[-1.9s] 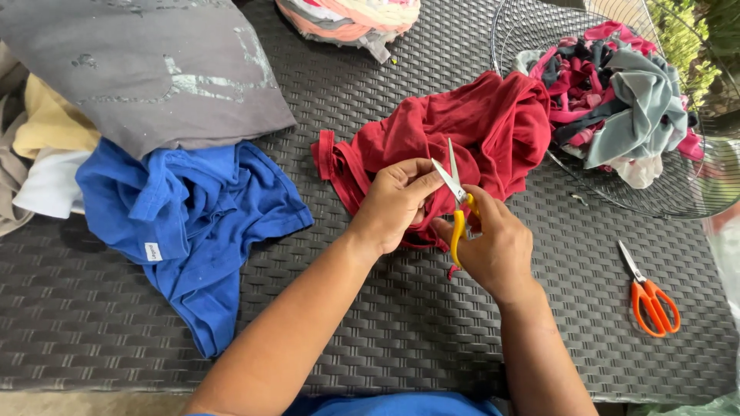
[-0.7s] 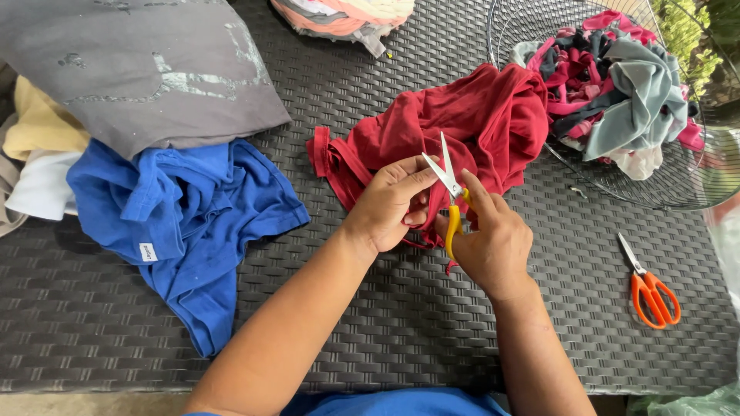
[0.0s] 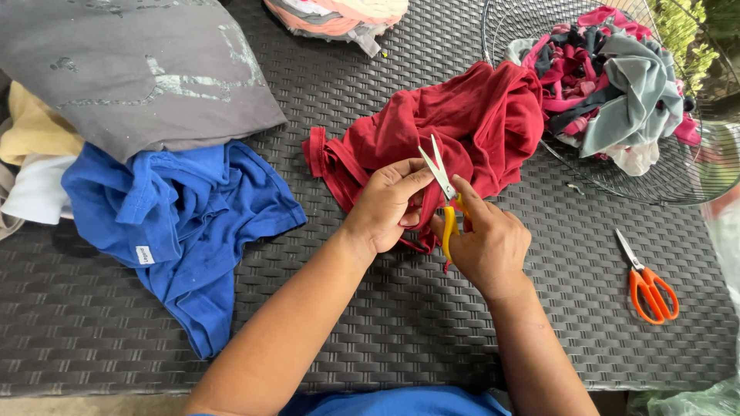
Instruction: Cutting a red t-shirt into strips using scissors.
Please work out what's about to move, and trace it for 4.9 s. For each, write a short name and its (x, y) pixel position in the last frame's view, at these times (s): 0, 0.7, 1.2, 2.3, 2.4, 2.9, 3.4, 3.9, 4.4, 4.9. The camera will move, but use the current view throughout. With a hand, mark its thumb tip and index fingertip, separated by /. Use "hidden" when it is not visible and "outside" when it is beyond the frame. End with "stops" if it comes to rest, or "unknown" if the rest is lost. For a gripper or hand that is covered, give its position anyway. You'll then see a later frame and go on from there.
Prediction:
yellow-handled scissors: (450, 195) (447, 196) (448, 196) (445, 198) (445, 198) (501, 169) (511, 167) (511, 172) (504, 176) (478, 193)
left hand: (435, 166)/(436, 170) (428, 175)/(430, 172) (437, 174)/(439, 175) (431, 177)/(433, 178) (429, 178)/(432, 178) (446, 185)/(444, 169) (445, 194)/(452, 176) (443, 196)/(450, 186) (449, 198)/(453, 197) (456, 205)/(452, 195)
right hand: (434, 218)/(456, 176) (425, 218)/(456, 173) (427, 222)/(453, 173) (423, 218)/(456, 178) (422, 220)/(455, 178) (464, 190)/(469, 159) (460, 190)/(479, 151) (455, 195)/(479, 159) (452, 200)/(471, 159) (424, 215)/(441, 174)

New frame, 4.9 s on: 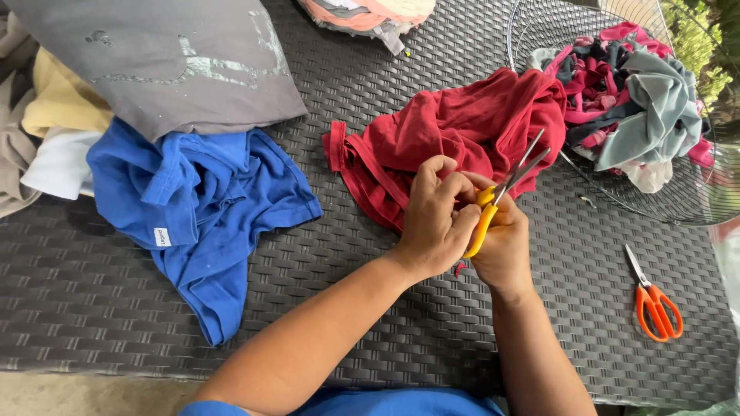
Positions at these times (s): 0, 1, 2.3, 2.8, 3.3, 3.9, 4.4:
yellow-handled scissors: (497, 196) (527, 191) (504, 194) (539, 194) (542, 194) (538, 194) (538, 202)
red t-shirt: (467, 127) (461, 142) (475, 135) stops
left hand: (475, 207)/(471, 197) (319, 147)/(331, 135) (459, 234)/(463, 191) (471, 212)/(470, 195) (476, 195)/(475, 185) (472, 195)/(468, 182) (481, 198)/(481, 187)
right hand: (441, 215)/(461, 175) (495, 218)/(506, 189) (455, 215)/(476, 183) (479, 203)/(502, 177) (484, 200)/(510, 176) (484, 203)/(503, 179) (480, 206)/(502, 180)

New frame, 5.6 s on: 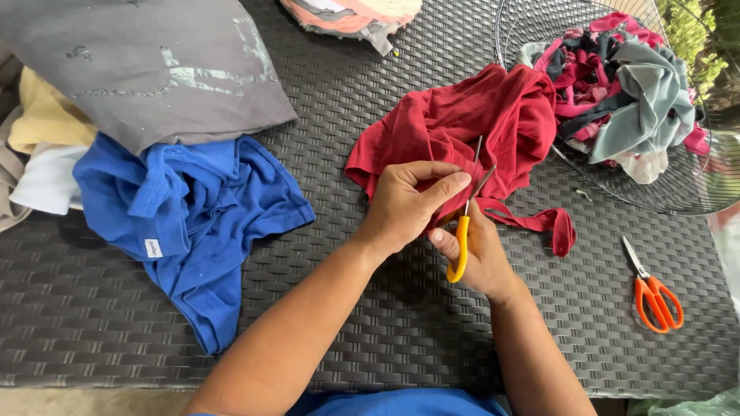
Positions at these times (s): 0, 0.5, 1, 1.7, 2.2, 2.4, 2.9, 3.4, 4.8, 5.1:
yellow-handled scissors: (467, 210) (465, 212) (464, 214) (464, 213) (468, 211) (467, 211) (463, 214) (458, 219) (545, 206) (539, 200)
left hand: (467, 183)/(466, 175) (466, 184)/(466, 176) (463, 181)/(466, 180) (460, 187)/(464, 183) (460, 194)/(463, 184) (460, 187)/(466, 182) (466, 191)/(468, 184) (458, 196)/(461, 190) (514, 278)/(488, 235) (480, 208)/(476, 165)
right hand: (432, 236)/(440, 203) (426, 235)/(438, 220) (424, 238)/(441, 229) (424, 240)/(446, 233) (432, 235)/(451, 236) (426, 235)/(447, 234) (427, 236)/(442, 224) (424, 244)/(442, 230) (482, 209)/(504, 187) (476, 209)/(498, 187)

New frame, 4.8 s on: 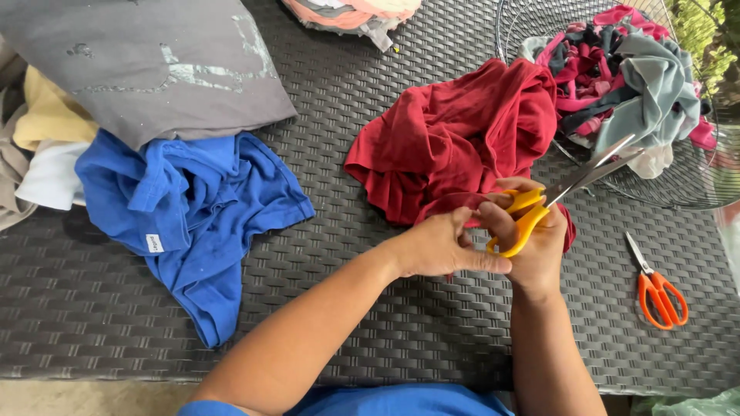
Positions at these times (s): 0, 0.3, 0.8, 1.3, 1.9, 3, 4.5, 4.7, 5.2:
yellow-handled scissors: (543, 201) (538, 195) (453, 206) (454, 206) (447, 218) (437, 222) stops
left hand: (511, 273)/(487, 230) (479, 203)/(474, 160) (461, 163)/(437, 115) (469, 174)/(448, 124) (450, 180)/(426, 92) (422, 197)/(434, 102) (430, 205)/(438, 99) (428, 203)/(437, 96) (436, 202)/(435, 101)
right hand: (480, 205)/(503, 183) (475, 204)/(497, 182) (419, 231)/(429, 218) (416, 232)/(428, 222) (413, 240)/(432, 230) (404, 248)/(433, 238) (405, 244)/(440, 230) stops

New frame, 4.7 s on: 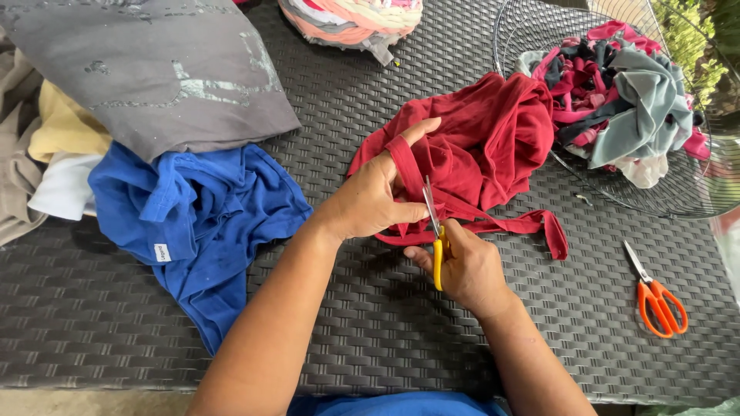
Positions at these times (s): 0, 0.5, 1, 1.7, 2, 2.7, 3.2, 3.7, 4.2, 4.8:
yellow-handled scissors: (437, 231) (437, 230) (490, 204) (504, 198) (541, 203) (461, 213) stops
left hand: (431, 215)/(439, 112) (439, 214)/(437, 117) (453, 194)/(456, 171) (459, 192)/(465, 188) (462, 211)/(468, 203) (463, 192)/(459, 176) (474, 186)/(469, 177) (471, 188)/(463, 180) (467, 184)/(459, 175) (464, 185)/(458, 178)
right hand: (408, 254)/(441, 243) (406, 254)/(441, 247) (447, 217)/(457, 206) (465, 219)/(467, 198) (475, 211)/(500, 189) (453, 226)/(470, 198) (428, 238)/(440, 217) (425, 238)/(442, 224) (429, 234)/(443, 232) (423, 233)/(442, 232)

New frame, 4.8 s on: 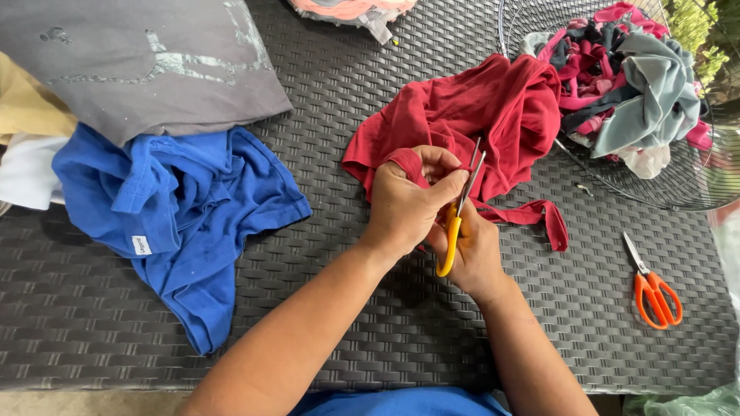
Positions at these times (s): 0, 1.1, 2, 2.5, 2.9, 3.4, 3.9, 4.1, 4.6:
yellow-handled scissors: (459, 208) (464, 215) (461, 216) (468, 223) (481, 227) (469, 221) (480, 232) stops
left hand: (463, 175)/(456, 168) (453, 176)/(448, 150) (451, 184)/(441, 149) (454, 196)/(446, 149) (464, 196)/(458, 127) (461, 195)/(452, 131) (463, 199)/(456, 124) (463, 201)/(457, 130) (455, 208)/(452, 135)
right hand: (418, 224)/(439, 224) (437, 243)/(440, 236) (429, 244)/(444, 235) (443, 257)/(460, 247) (458, 259)/(467, 251) (440, 252)/(450, 237) (458, 270)/(472, 257) (463, 277)/(474, 257) (468, 268)/(487, 253)

